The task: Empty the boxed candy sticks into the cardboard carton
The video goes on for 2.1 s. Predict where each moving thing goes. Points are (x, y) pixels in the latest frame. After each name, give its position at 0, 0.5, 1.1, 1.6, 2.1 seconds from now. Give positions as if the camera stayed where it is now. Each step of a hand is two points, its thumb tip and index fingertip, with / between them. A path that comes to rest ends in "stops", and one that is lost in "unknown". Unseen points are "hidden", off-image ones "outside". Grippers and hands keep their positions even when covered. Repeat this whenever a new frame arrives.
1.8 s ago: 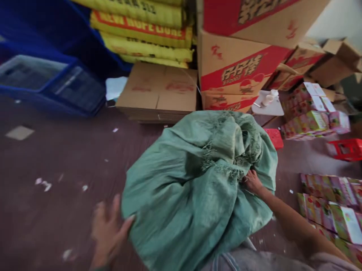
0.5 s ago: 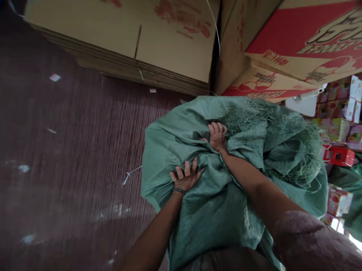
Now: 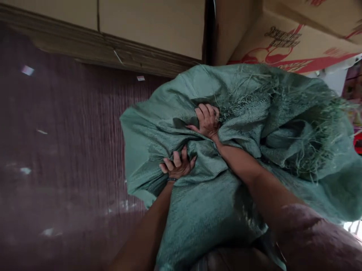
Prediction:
green woven sack: (232, 158) (237, 230) (220, 201) (214, 199) (209, 196)
left hand: (194, 157)/(181, 149) (187, 197)/(178, 177) (215, 212)/(203, 196) unknown
right hand: (186, 125)/(193, 109) (231, 185)/(233, 148) (223, 158)/(225, 142) unknown

